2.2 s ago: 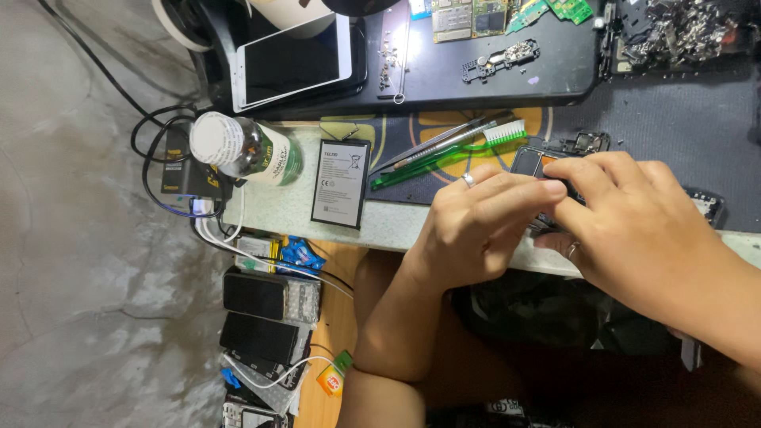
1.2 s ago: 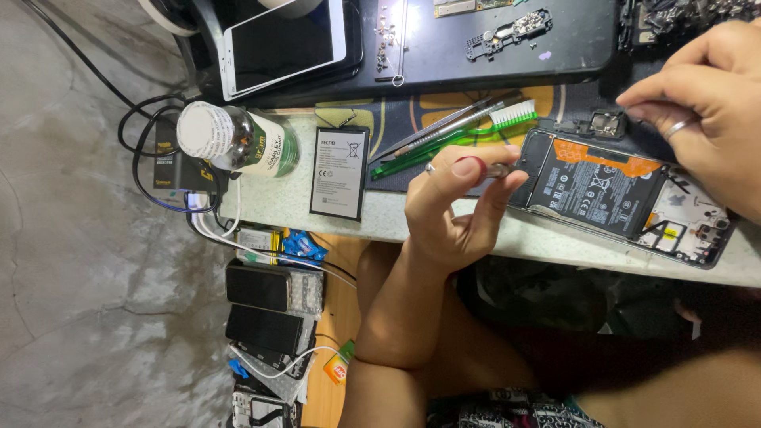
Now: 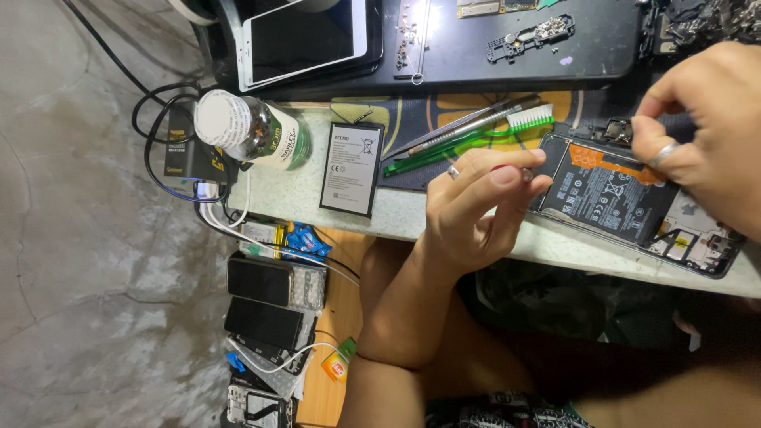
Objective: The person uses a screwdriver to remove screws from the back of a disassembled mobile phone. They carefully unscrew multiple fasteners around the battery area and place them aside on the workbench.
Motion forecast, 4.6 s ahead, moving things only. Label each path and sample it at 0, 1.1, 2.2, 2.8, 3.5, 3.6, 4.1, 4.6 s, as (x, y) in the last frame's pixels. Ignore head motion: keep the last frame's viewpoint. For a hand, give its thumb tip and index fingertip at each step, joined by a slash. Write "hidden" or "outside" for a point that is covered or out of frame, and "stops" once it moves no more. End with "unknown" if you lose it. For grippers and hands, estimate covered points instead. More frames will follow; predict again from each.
precision screwdriver with red cap: (521, 175) (441, 277) (463, 233) (476, 240) (492, 252) (492, 254) (487, 249) (465, 234)
left hand: (545, 180)/(512, 162) (473, 291)/(396, 283) (508, 236)/(400, 224) (525, 234)/(416, 246) (531, 235)/(430, 268) (532, 237)/(438, 273) (527, 229)/(428, 266) (507, 224)/(410, 246)
right hand: (635, 131)/(652, 125) (595, 258)/(595, 220) (610, 191)/(602, 152) (598, 192)/(591, 151) (590, 188)/(600, 155) (591, 188)/(599, 158) (589, 183)/(588, 152) (600, 174)/(598, 145)

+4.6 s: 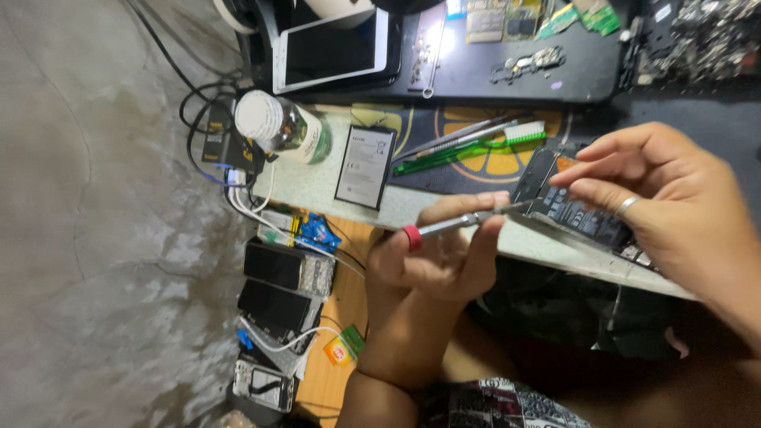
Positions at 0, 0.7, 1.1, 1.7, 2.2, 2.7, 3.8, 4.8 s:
precision screwdriver with red cap: (458, 222) (482, 205) (490, 206) (496, 202) (509, 193) hidden hidden (528, 203)
opened phone with exposed battery and orange tab: (594, 214) (589, 203) (588, 204) (595, 202) (614, 199) (618, 200) (610, 201) (620, 204)
left hand: (496, 218)/(409, 226) (505, 208)/(477, 191) (507, 208)/(483, 192) (519, 207)/(496, 193) (525, 197)/(507, 181) (516, 214)/(509, 206) (526, 208)/(502, 197) (524, 208)/(529, 195)
right hand: (584, 182)/(583, 157) (568, 242)/(541, 204) (565, 244)/(540, 206) (578, 244)/(518, 204) (578, 242)/(520, 204) (580, 240)/(519, 202) (581, 245)/(522, 208) (571, 247)/(519, 206)

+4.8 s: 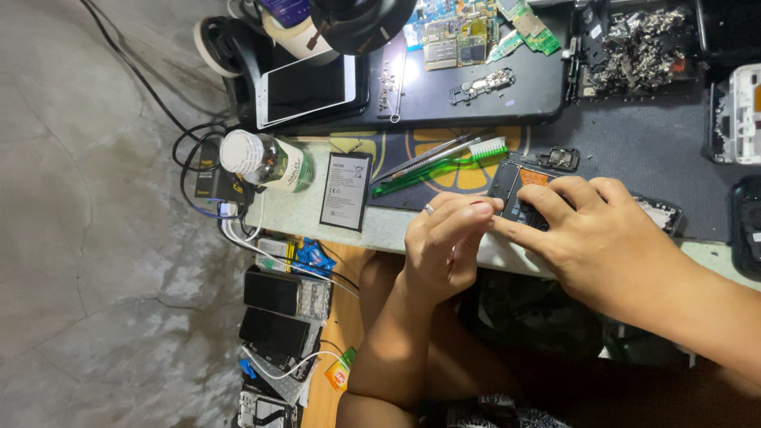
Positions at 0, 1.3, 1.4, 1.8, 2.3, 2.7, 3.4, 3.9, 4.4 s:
precision screwdriver with red cap: (487, 210) (424, 210) (426, 209) (427, 211) stops
opened phone with exposed battery and orange tab: (580, 206) (545, 208) (548, 209) (572, 219) stops
left hand: (488, 216)/(483, 203) (448, 215)/(389, 197) (452, 217)/(394, 200) (454, 217)/(393, 204) stops
right hand: (543, 250)/(491, 215) (547, 255)/(505, 213) (556, 263)/(524, 214) (609, 219)/(602, 189) (595, 171)/(593, 163) (568, 165)/(568, 156) (568, 157)/(567, 149) (598, 136)/(596, 132) (564, 143)/(572, 139)

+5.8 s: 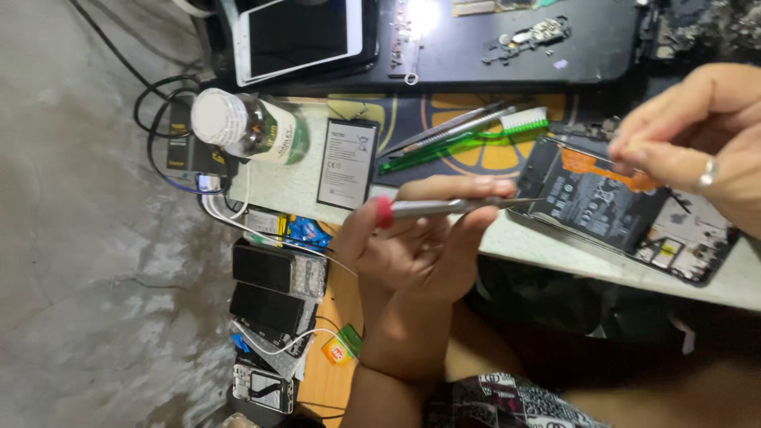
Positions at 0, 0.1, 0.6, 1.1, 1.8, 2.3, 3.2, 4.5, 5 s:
precision screwdriver with red cap: (442, 207) (449, 195) (458, 222) (470, 214) (478, 203) (476, 203) (492, 220) (427, 181) (443, 168)
left hand: (488, 214)/(383, 199) (495, 209)/(388, 187) (503, 226)/(399, 213) (514, 220)/(408, 206) (515, 212)/(423, 191) (515, 213)/(426, 194) (510, 225)/(489, 219) (460, 185)/(368, 172) (482, 179)/(388, 158)
right hand: (634, 142)/(646, 142) (623, 162)/(643, 146) (604, 190)/(607, 153) (594, 194)/(598, 150) (589, 193)/(603, 155) (594, 183)/(592, 149) (574, 251)/(546, 220) (600, 271)/(601, 203) (601, 280)/(596, 207)

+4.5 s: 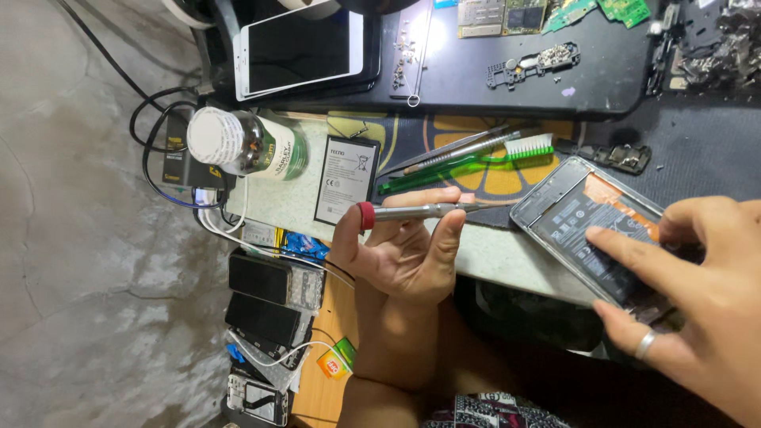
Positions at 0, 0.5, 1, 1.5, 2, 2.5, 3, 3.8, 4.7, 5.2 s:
precision screwdriver with red cap: (422, 212) (438, 201) (474, 195) (489, 188) (505, 209) (519, 207) (527, 208) (566, 177) (566, 183) (594, 203)
opened phone with exposed battery and orange tab: (612, 244) (612, 244) (629, 255) (628, 258) (632, 259) (632, 255) (632, 256) (624, 244) stops
left hand: (456, 214)/(360, 203) (479, 211)/(380, 192) (514, 211)/(434, 168) (522, 208)/(451, 170) (527, 219)/(506, 194) (534, 217)/(514, 198) (543, 218)/(514, 194) (567, 214)/(575, 184) (575, 209)/(571, 189) (586, 217)/(587, 192)
right hand: (598, 303)/(603, 236) (599, 311)/(597, 238) (624, 321)/(609, 251) (632, 322)/(609, 252) (627, 324)/(601, 249) (631, 320)/(601, 248) (627, 318)/(600, 248) (636, 306)/(589, 243) (637, 297)/(592, 239) (636, 299)/(596, 239)

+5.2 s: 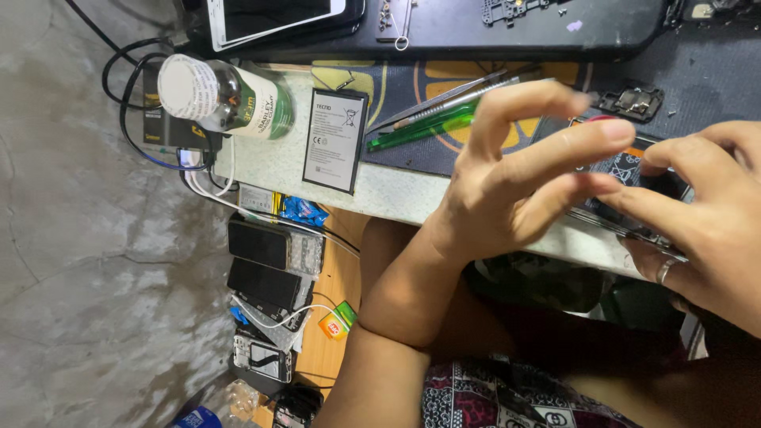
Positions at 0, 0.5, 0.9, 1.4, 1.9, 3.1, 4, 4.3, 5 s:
precision screwdriver with red cap: (598, 124) (585, 102) (588, 106) (594, 107) (599, 102) (594, 117) (569, 315) (532, 229) (560, 311)
opened phone with exposed battery and orange tab: (630, 181) (634, 181) (637, 181) (640, 181) (645, 179) (647, 182) (667, 244) (725, 155) (730, 149)
left hand: (589, 144)/(589, 106) (582, 138)/(598, 107) (585, 146)/(599, 104) (595, 143)/(601, 107) (585, 142)/(611, 104) (574, 145)/(620, 117) (593, 276)/(590, 246) (594, 223)/(595, 229) (596, 260)/(592, 217)
right hand: (640, 243)/(601, 180) (646, 240)/(600, 174) (649, 242)/(606, 177) (649, 237)/(605, 175) (652, 235)/(600, 171) (695, 200)/(720, 134) (705, 261)/(701, 224) (677, 243)/(676, 208) (697, 186)/(664, 166)

